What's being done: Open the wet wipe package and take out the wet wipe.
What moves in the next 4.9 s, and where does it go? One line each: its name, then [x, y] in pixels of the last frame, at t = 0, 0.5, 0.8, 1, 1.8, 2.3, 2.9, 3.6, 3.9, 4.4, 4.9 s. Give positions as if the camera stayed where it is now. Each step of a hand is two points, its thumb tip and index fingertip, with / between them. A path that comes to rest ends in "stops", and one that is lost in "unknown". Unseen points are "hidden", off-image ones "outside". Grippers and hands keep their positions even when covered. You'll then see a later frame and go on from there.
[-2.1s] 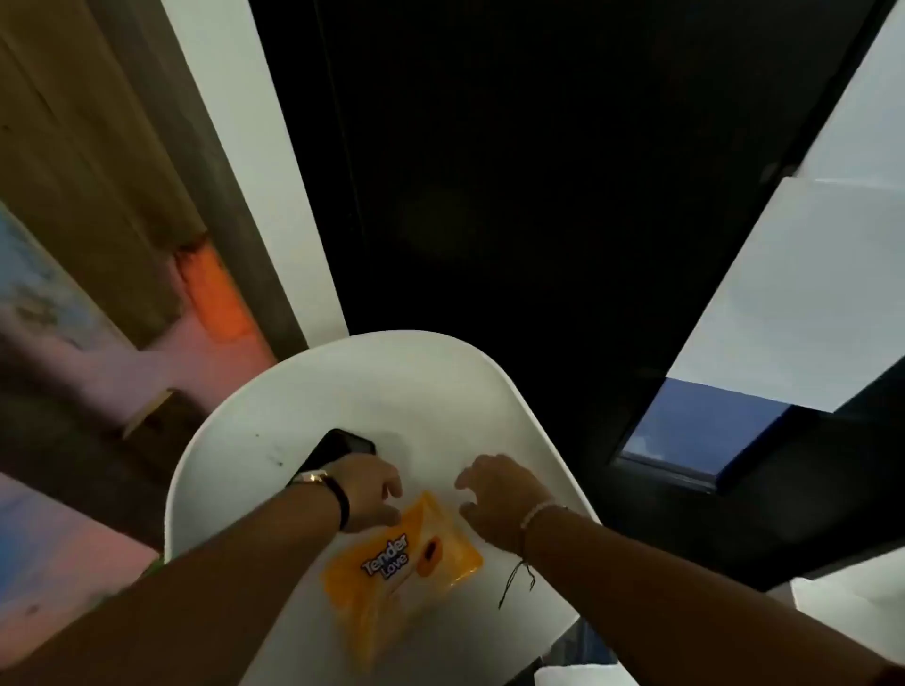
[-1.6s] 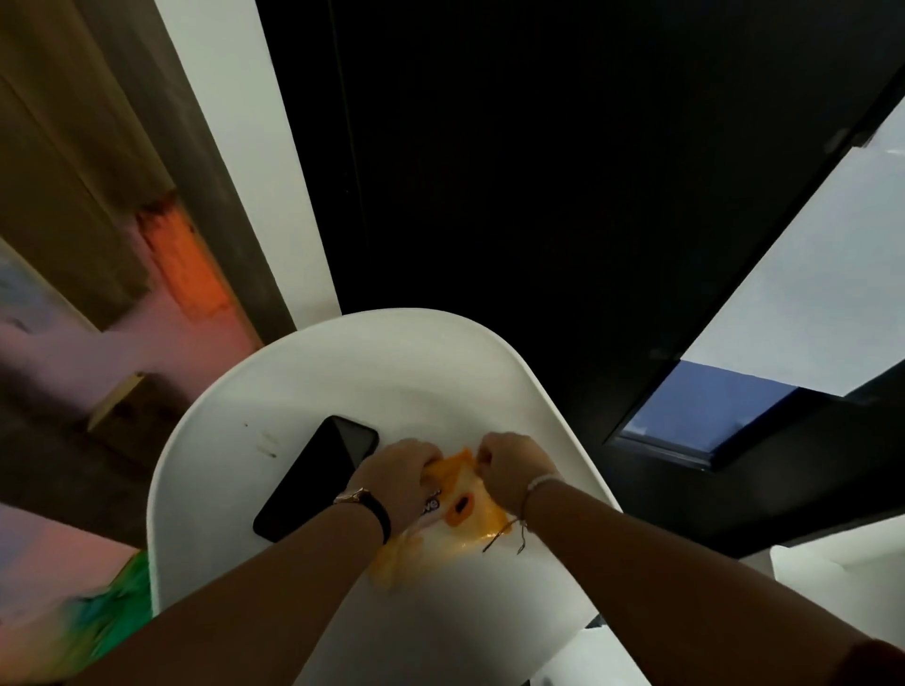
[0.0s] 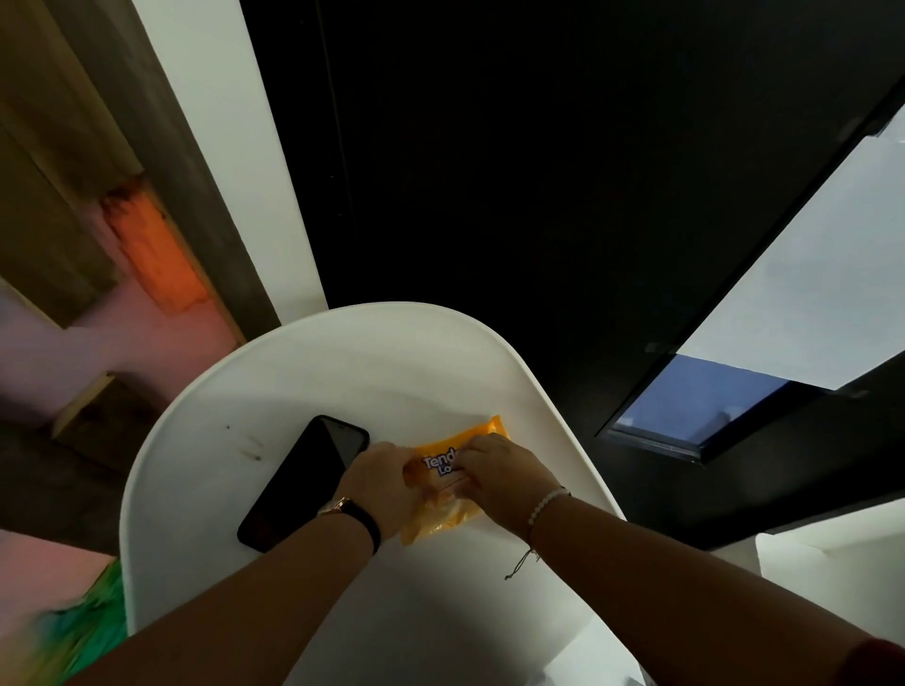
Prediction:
orange wet wipe package: [444, 478] [450, 477] [457, 477] [462, 470] [462, 481] [458, 488] [464, 482] [462, 503] [467, 524] [458, 537] [463, 534]
left hand: [432, 478]/[424, 448] [441, 470]/[429, 466] [446, 465]/[432, 465] [470, 483]/[467, 469] [465, 486]/[457, 445] [470, 479]/[452, 453] [455, 459]/[442, 455] [457, 470]/[452, 473] [460, 474]/[461, 473] [435, 465]/[436, 467] [448, 474]/[440, 478]
right hand: [452, 478]/[448, 453] [480, 478]/[480, 463] [510, 517]/[500, 499] [491, 486]/[478, 470] [491, 476]/[496, 451] [477, 472]/[466, 442] [472, 483]/[463, 447] [469, 486]/[463, 453] [472, 481]/[468, 458] [452, 489]/[452, 482] [462, 489]/[441, 468]

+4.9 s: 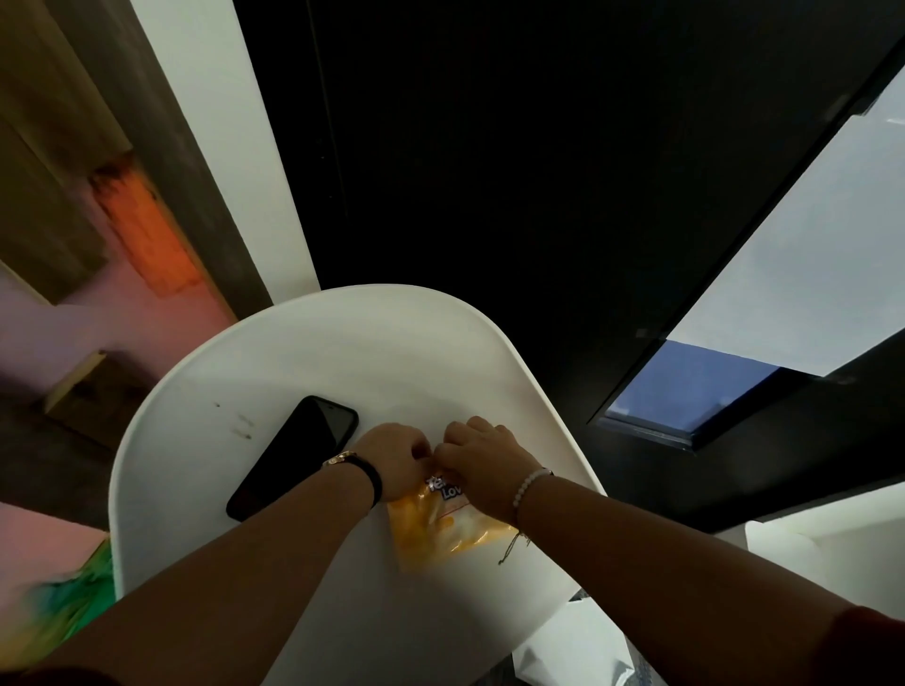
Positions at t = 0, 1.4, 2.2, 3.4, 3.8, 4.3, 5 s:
orange wet wipe package: [447, 512] [468, 503] [461, 510] [474, 500] [470, 483] [458, 488] [455, 491]
left hand: [435, 455]/[428, 458] [444, 459]/[450, 445] [440, 459]/[448, 443] [470, 475]/[465, 473] [475, 462]/[467, 458] [476, 487]/[460, 447] [463, 488]/[445, 454]
right hand: [448, 468]/[428, 448] [456, 471]/[453, 466] [487, 502]/[484, 495] [485, 500]/[491, 490] [469, 462]/[482, 461] [469, 453]/[469, 456] [438, 450]/[449, 457]

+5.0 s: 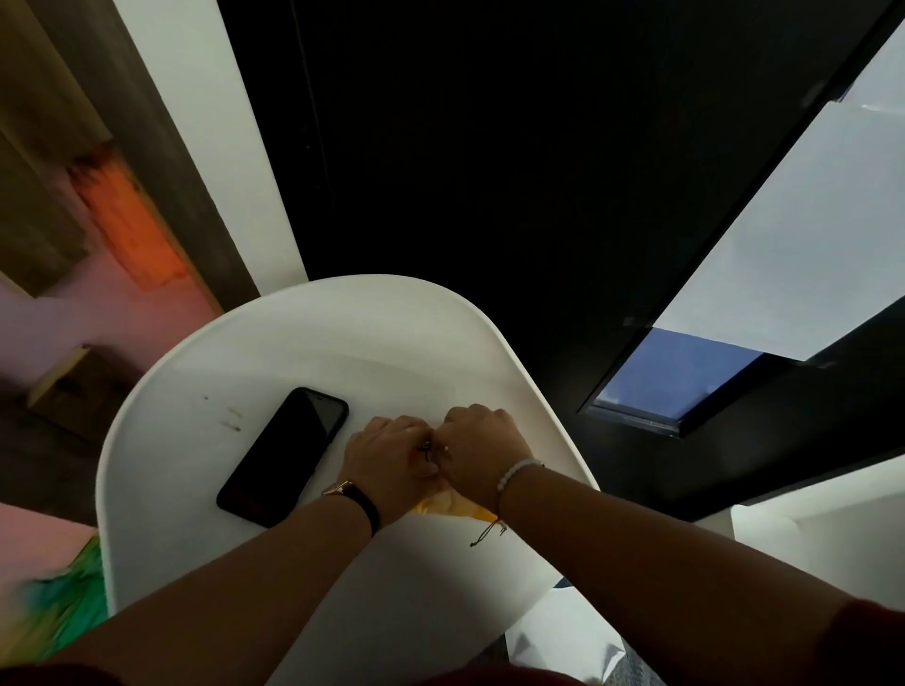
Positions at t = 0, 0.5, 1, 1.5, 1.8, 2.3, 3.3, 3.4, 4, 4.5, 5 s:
white wet wipe: hidden [459, 454] [435, 455] [454, 431] [444, 445] [448, 451] [448, 445] [454, 442] [444, 438] [443, 429] [439, 416]
left hand: [453, 475]/[435, 442] [455, 469]/[429, 433] [454, 473]/[428, 438] [441, 443]/[435, 439] [443, 445]/[437, 453] [442, 450]/[445, 448] [433, 432]/[437, 433] [439, 431]/[443, 434] [453, 451]/[437, 422] [468, 436]/[441, 420] [451, 440]/[419, 435]
right hand: [428, 437]/[440, 444] [468, 425]/[457, 431] [419, 424]/[443, 437] [476, 404]/[468, 414] [454, 419]/[446, 420] [449, 432]/[456, 443] [468, 442]/[464, 438] [452, 452]/[449, 428] [453, 418]/[453, 419] [448, 399]/[444, 402] [448, 377]/[440, 383]

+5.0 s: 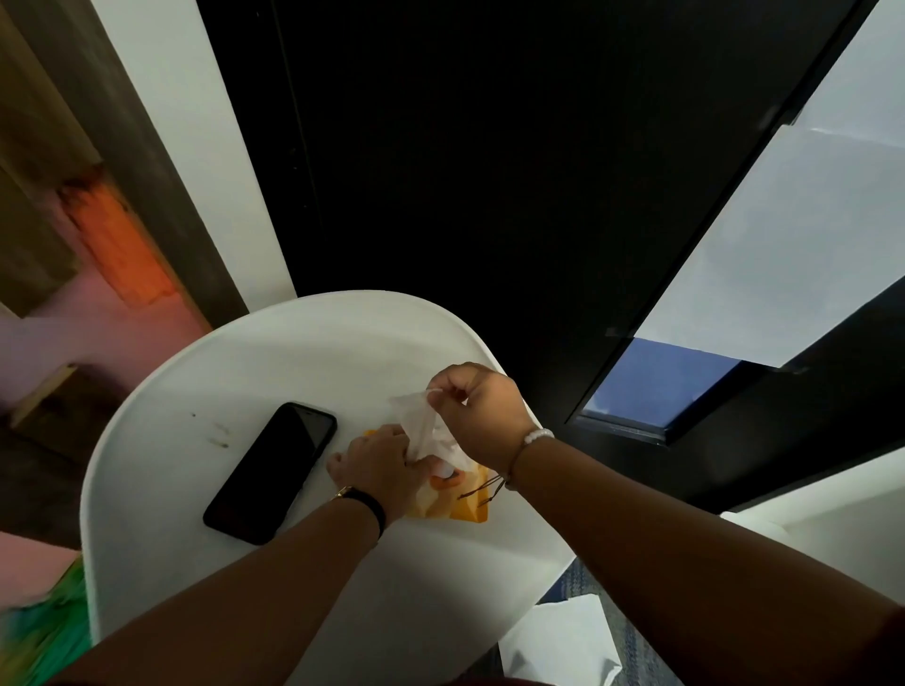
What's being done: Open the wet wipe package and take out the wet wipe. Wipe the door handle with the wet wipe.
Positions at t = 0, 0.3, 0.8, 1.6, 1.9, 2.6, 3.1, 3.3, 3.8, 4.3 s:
orange wet wipe package: [431, 482] [430, 481] [431, 481] [438, 497] [437, 491] [441, 491] [444, 496] [446, 483] [426, 467] [426, 467]
white wet wipe: [426, 427] [427, 413] [471, 359] [510, 514] [510, 500] [511, 495] [515, 499] [507, 467] [483, 378] [606, 333]
left hand: [438, 451]/[407, 447] [439, 455]/[416, 440] [425, 445]/[412, 452] [421, 483]/[409, 488] [425, 472]/[433, 466] [435, 461]/[433, 458] [433, 461]/[437, 463] [432, 459]/[430, 468] [467, 414]/[451, 358] [575, 362]/[567, 387]
right hand: [433, 388]/[426, 394] [447, 365]/[437, 374] [483, 315]/[483, 326] [420, 470]/[447, 474] [450, 436]/[463, 448] [433, 436]/[449, 445] [430, 442]/[448, 453] [439, 431]/[450, 440] [481, 334]/[468, 342] [649, 294]/[639, 298]

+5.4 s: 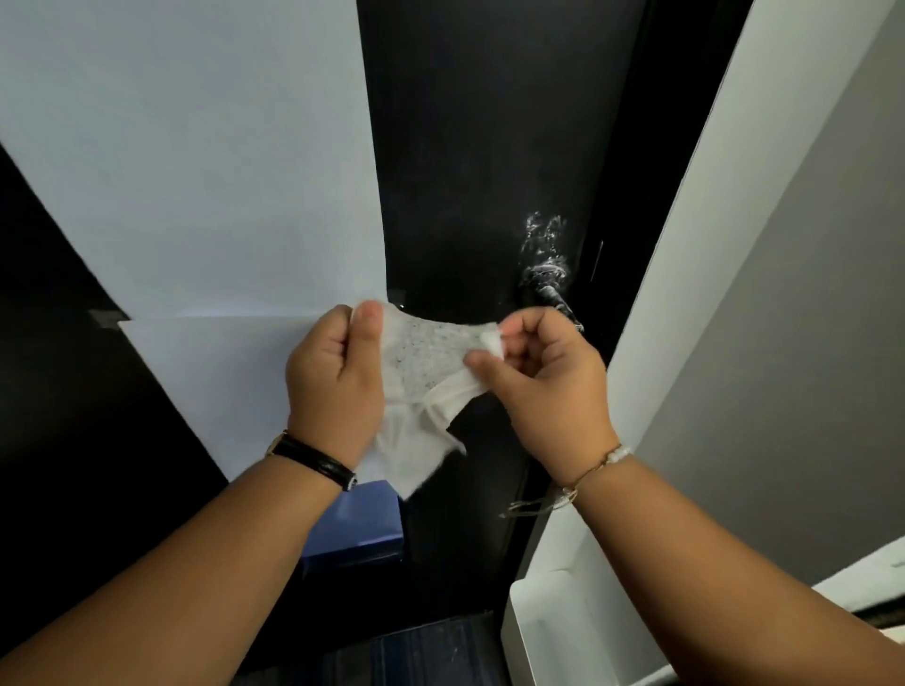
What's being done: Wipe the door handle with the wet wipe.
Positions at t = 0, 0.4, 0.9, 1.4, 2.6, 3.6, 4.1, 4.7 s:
white wet wipe: [421, 385] [479, 307] [501, 282] [455, 271] [475, 355] [474, 360] [494, 361] [471, 360]
left hand: [371, 301]/[366, 360] [455, 292]/[400, 281] [475, 282]/[476, 247] [427, 261]/[414, 257] [448, 358]/[435, 341] [431, 293]/[437, 275] [433, 335]/[440, 321] [434, 338]/[443, 329]
right hand: [469, 354]/[491, 340] [552, 241]/[539, 240] [587, 210]/[582, 203] [514, 274]/[527, 220] [507, 337]/[504, 304] [492, 354]/[483, 308] [495, 333]/[486, 314] [468, 345]/[451, 323]

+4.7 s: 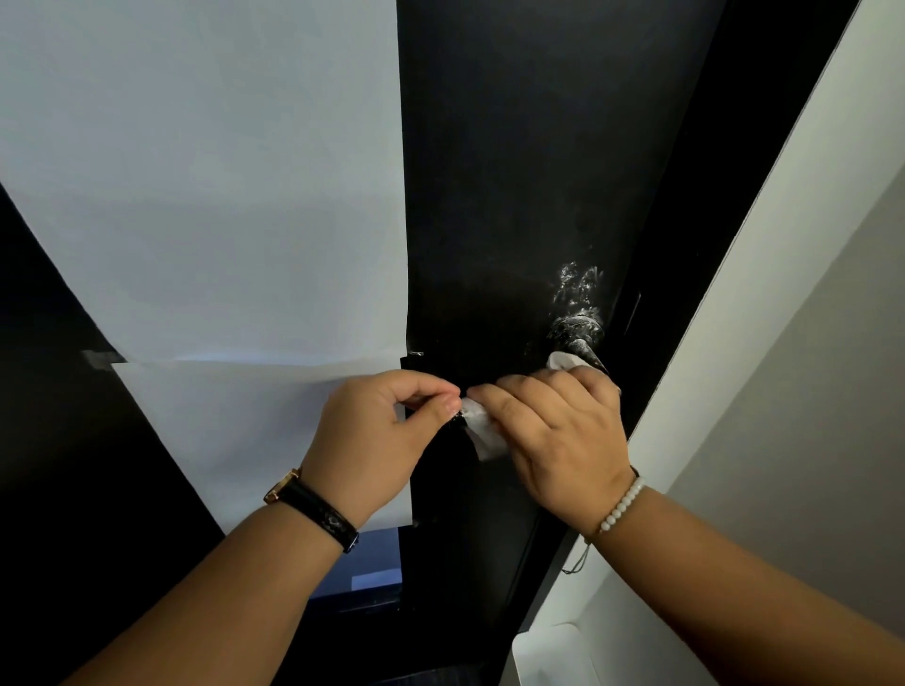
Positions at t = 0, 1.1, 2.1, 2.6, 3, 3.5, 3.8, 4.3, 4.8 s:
white wet wipe: [495, 421] [502, 427] [577, 402] [586, 358] [568, 383] [564, 358] [577, 356] [568, 353] [568, 341]
left hand: [456, 396]/[468, 388] [460, 387]/[463, 423] [534, 343]/[510, 400] [536, 348]/[508, 405] [537, 349]/[510, 403] stops
right hand: [493, 405]/[474, 378] [490, 367]/[515, 396] [580, 374]/[581, 365] [567, 332]/[582, 343] [570, 328]/[592, 365] [577, 313]/[574, 306] [611, 310]/[606, 316] [570, 313]/[575, 324] [580, 281]/[577, 290]

